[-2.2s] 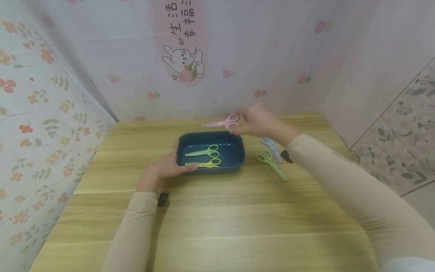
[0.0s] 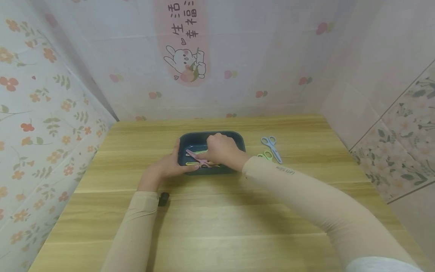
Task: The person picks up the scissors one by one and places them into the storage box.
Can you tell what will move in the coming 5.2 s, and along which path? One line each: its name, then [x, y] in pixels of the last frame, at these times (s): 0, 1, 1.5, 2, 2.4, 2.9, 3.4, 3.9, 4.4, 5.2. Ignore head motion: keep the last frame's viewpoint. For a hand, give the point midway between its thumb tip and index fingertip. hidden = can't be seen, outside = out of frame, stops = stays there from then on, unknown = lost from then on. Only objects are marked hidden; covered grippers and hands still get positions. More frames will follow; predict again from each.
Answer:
light blue scissors: [273, 147] [273, 147] [273, 147] [273, 147] [273, 147] [273, 147] [273, 147] [278, 149] [278, 149] [285, 147]
right hand: [206, 159] [211, 135] [220, 130] [233, 122] [244, 120] [254, 126] [263, 136] [267, 144] [267, 146] [281, 149]

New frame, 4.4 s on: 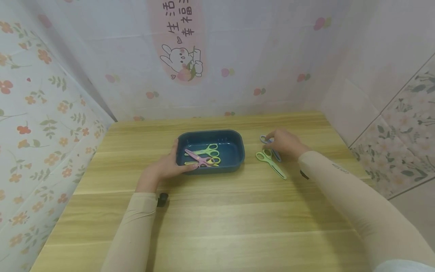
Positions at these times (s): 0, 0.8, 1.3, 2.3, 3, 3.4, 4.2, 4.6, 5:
light blue scissors: [273, 149] [281, 146] [288, 149] stops
right hand: [266, 144] [280, 147] [289, 145] [294, 154] [296, 147] stops

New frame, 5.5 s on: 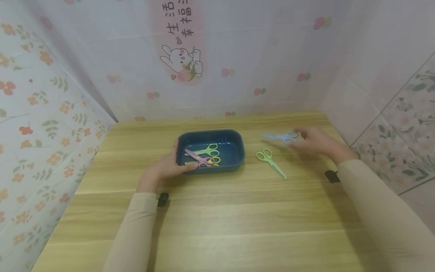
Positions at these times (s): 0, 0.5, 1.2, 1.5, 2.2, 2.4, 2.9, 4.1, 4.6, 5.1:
light blue scissors: [282, 138] [264, 123] [229, 116] [219, 120] [212, 136] [210, 138] [211, 143] [213, 149] stops
right hand: [292, 137] [275, 127] [240, 117] [227, 122] [220, 139] [217, 141] [219, 145] [224, 147] [227, 144] [228, 133]

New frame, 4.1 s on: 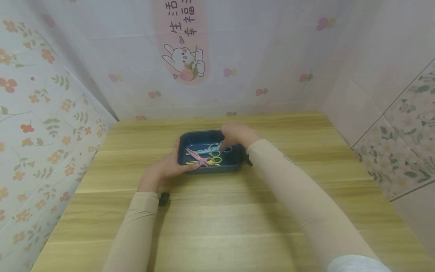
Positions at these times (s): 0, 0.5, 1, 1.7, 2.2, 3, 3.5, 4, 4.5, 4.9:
light green scissors: [271, 163] [271, 163] [271, 163] [271, 163] [271, 163] [275, 162] [267, 154] [277, 146] stops
right hand: [225, 147] [228, 144] [230, 133] [250, 134] [261, 139] [269, 154] [278, 149] [295, 152] [284, 160] [283, 158]

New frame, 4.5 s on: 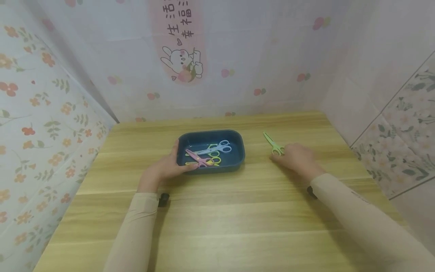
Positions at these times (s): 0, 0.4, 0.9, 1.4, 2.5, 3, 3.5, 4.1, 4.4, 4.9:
light green scissors: [275, 145] [273, 144] [273, 144] [272, 144] [252, 122] [236, 127] [226, 130] [224, 147] [224, 149] [224, 151]
right hand: [283, 160] [282, 158] [280, 158] [282, 158] [265, 136] [247, 140] [235, 140] [231, 154] [232, 156] [233, 158]

